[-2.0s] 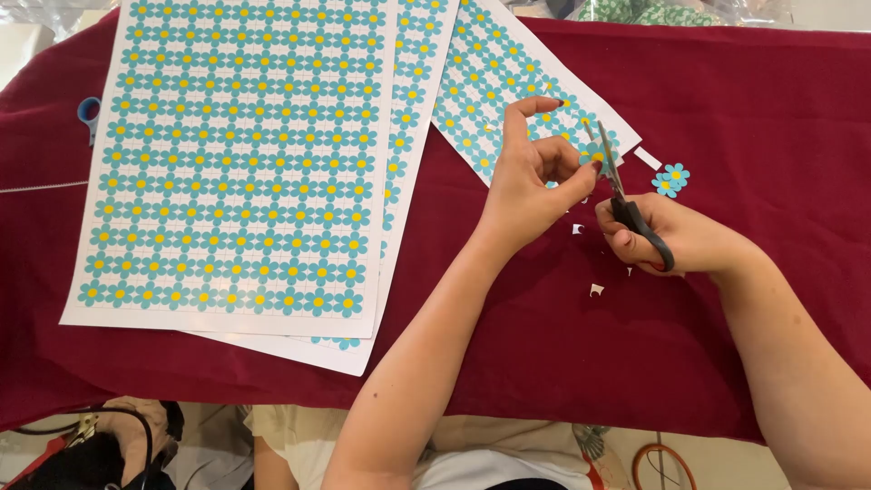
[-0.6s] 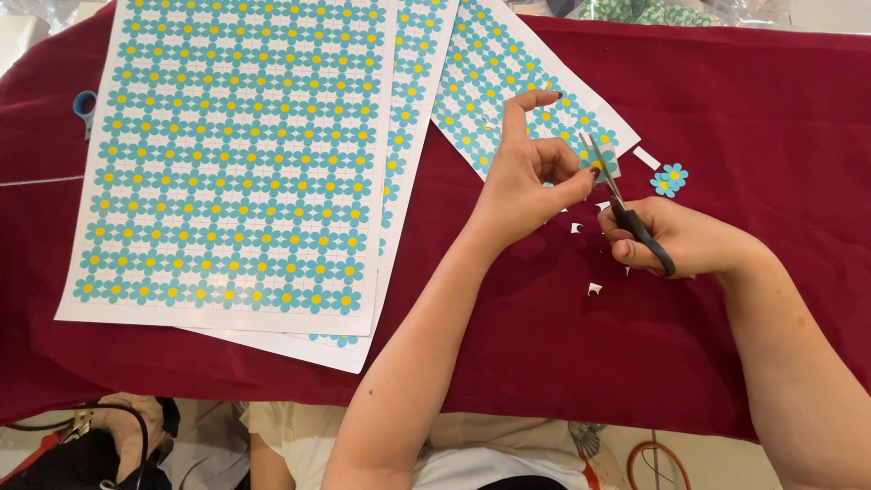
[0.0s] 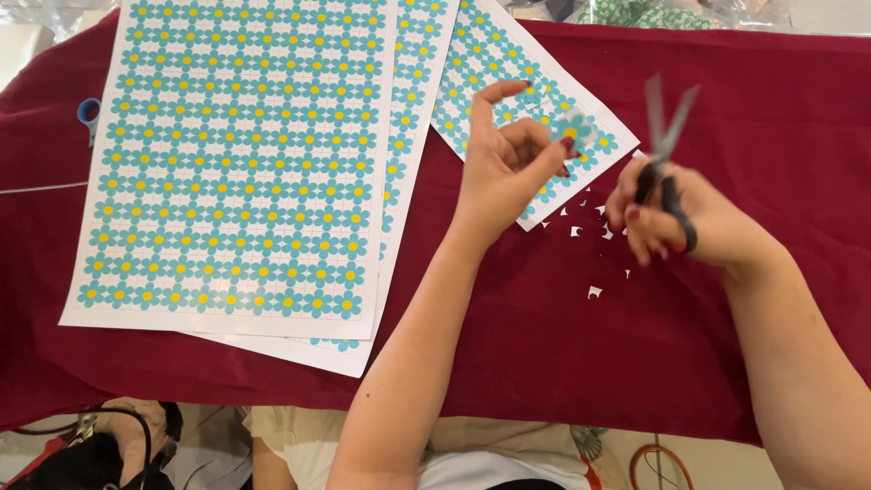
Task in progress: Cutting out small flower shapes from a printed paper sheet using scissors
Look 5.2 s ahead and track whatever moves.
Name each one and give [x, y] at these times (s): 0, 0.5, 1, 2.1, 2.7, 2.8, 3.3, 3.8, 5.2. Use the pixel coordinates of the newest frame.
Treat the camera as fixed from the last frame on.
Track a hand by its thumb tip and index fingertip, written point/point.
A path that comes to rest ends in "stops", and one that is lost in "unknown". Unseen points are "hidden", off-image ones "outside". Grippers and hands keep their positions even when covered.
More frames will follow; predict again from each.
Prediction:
black-handled scissors: [660, 163] [706, 145] [698, 151] [615, 207] [614, 206] [614, 206] [614, 204] [615, 201] [621, 198]
blue paper flower cutout: [572, 133] [613, 187] [601, 153] [602, 161] [601, 157] [601, 158] [599, 156] [599, 156] [594, 141]
left hand: [569, 147]/[533, 94] [598, 182]/[603, 153] [588, 160]/[580, 181] [585, 164]/[575, 188] [587, 162]/[579, 184] [586, 162]/[577, 186] [588, 160]/[578, 185] [585, 161]/[580, 183] [581, 151]/[580, 172]
right hand: [627, 213]/[628, 202] [631, 184]/[675, 172] [636, 180]/[659, 180] [605, 258]/[624, 251] [604, 256]/[628, 249] [603, 254]/[629, 249] [601, 254]/[629, 250] [603, 249]/[636, 248] [615, 246]/[621, 250]

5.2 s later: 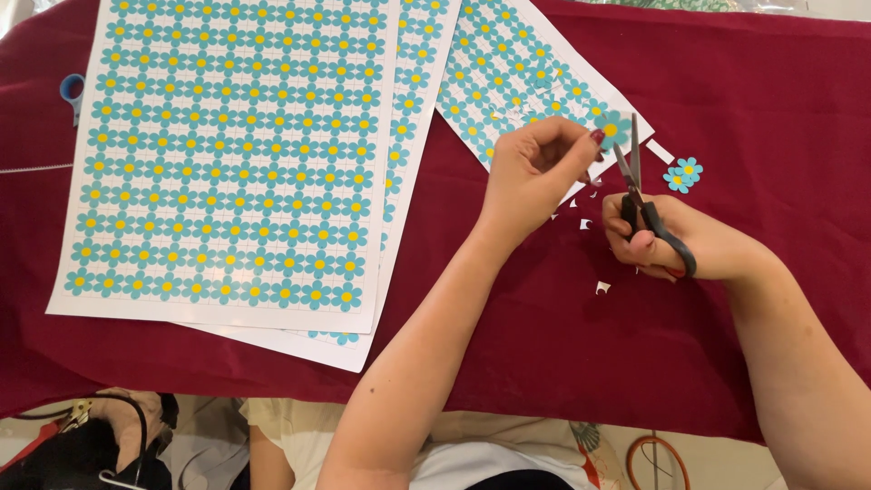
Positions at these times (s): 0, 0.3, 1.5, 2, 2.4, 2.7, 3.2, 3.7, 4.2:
black-handled scissors: [636, 191] [675, 158] [722, 144] [738, 139] [705, 146] [643, 185] [645, 186] [630, 191] [640, 189]
blue paper flower cutout: [611, 129] [616, 125] [626, 162] [629, 162] [625, 156] [625, 155] [629, 165] [616, 172] [626, 172]
left hand: [597, 139]/[595, 162] [599, 137]/[604, 150] [614, 158]/[604, 177] [617, 158]/[605, 179] [613, 168]/[600, 184] [613, 166]/[600, 189] [614, 176]/[604, 196] [612, 160]/[588, 198] [620, 162]/[609, 198]
right hand: [629, 240]/[633, 244] [626, 198]/[625, 197] [641, 173]/[645, 183] [652, 170]/[649, 176] [677, 182]/[654, 195] [616, 229]/[632, 231] [631, 238]/[635, 234] [615, 240]/[630, 236] [621, 236]/[632, 236]

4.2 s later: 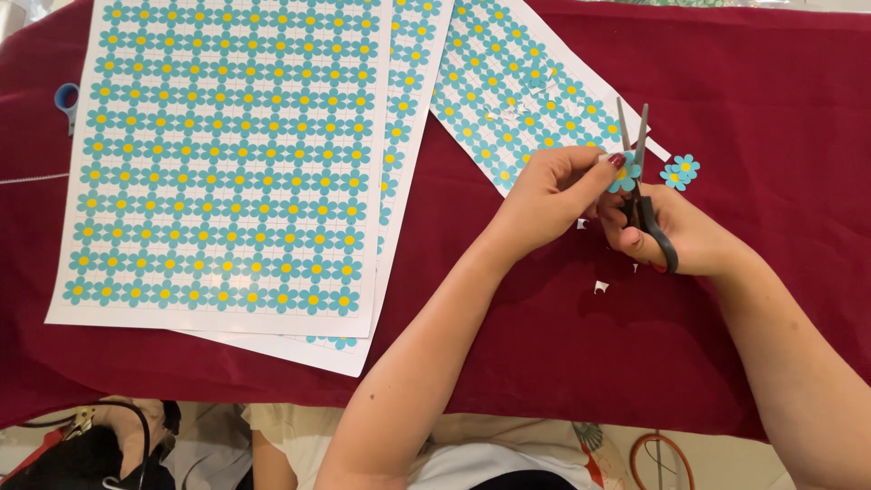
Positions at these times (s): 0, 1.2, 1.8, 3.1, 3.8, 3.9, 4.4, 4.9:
blue paper flower cutout: [622, 171] [622, 171] [616, 174] [613, 163] [607, 160] stops
left hand: [616, 162]/[606, 198] [615, 161]/[599, 202] [611, 164]/[570, 200] [602, 167]/[592, 195] [597, 161]/[586, 183] [597, 161]/[586, 183] [593, 155]/[582, 181] [599, 142]/[578, 176]
right hand: [619, 236]/[630, 235] [615, 230]/[635, 234] [615, 233]/[644, 235] [619, 237]/[648, 236] [619, 239]/[650, 241] stops

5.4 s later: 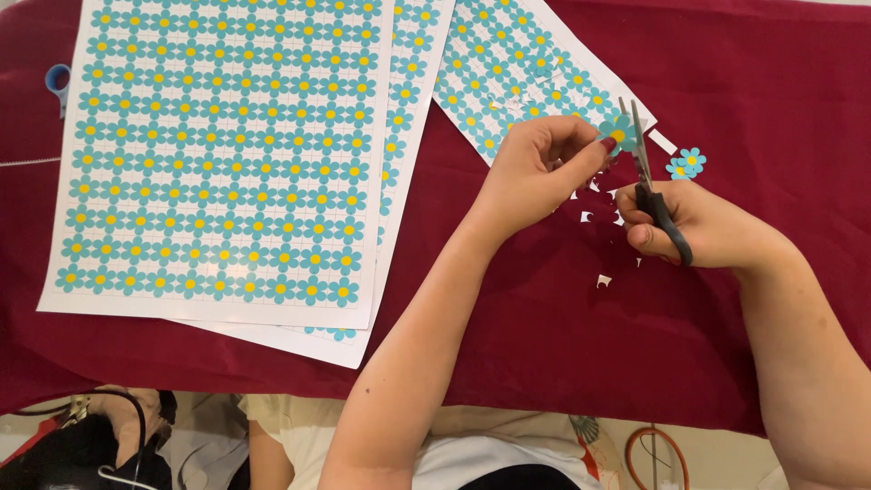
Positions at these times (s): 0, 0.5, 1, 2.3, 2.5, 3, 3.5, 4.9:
black-handled scissors: [646, 184] [642, 185] [642, 186] [629, 184] [630, 185] stops
right hand: [622, 231]/[659, 231] [619, 234]/[656, 234] [619, 235]/[654, 236] [604, 229]/[629, 237] [606, 231]/[633, 244] [625, 231]/[640, 241] [627, 231]/[644, 245] [616, 236]/[648, 241]

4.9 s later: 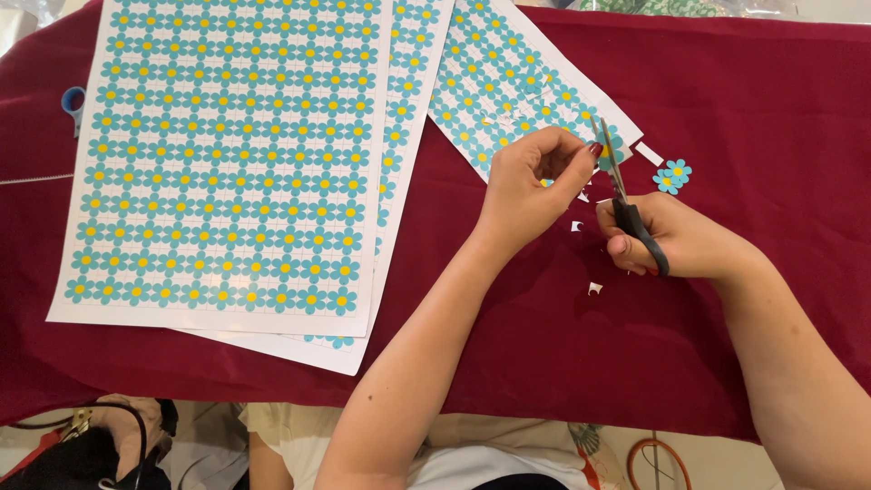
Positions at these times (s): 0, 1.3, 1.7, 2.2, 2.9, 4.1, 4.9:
black-handled scissors: [621, 196] [711, 145] [663, 172] [617, 213] [619, 211] stops
blue paper flower cutout: [606, 151] [626, 172] [566, 123] [601, 156] [610, 163] stops
left hand: [594, 152]/[586, 174] [617, 184]/[617, 135] [554, 129]/[543, 81] [590, 158]/[588, 108] [600, 165]/[601, 118] stops
right hand: [601, 244]/[634, 249] [638, 181]/[639, 189] [649, 217]/[624, 231] [626, 271]/[614, 268] [621, 264]/[625, 261] [618, 263]/[634, 261] [615, 260]/[634, 259]

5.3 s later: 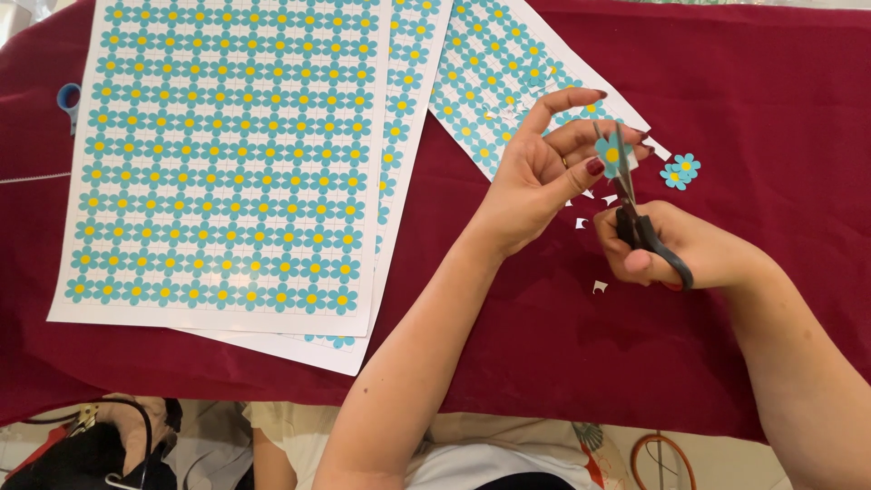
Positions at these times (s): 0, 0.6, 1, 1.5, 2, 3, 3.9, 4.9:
black-handled scissors: [630, 204] [722, 150] [714, 160] [695, 162] [727, 148] [729, 146] [643, 190] [643, 192]
blue paper flower cutout: [612, 155] [620, 158] [623, 167] [568, 115] [611, 160] [620, 169] [631, 169] [638, 177]
left hand: [603, 162]/[602, 104] [613, 166]/[608, 114] [613, 173]/[604, 119] [558, 129]/[535, 83] [608, 174]/[603, 128] [610, 164]/[610, 177] [617, 163]/[599, 185] [624, 178]/[602, 199]
right hand: [633, 263]/[638, 260] [636, 184]/[640, 157] [621, 189]/[635, 194] [614, 195]/[609, 188] [628, 165]/[638, 176] [636, 171]/[641, 177] [605, 245]/[626, 243] [616, 246]/[630, 247]

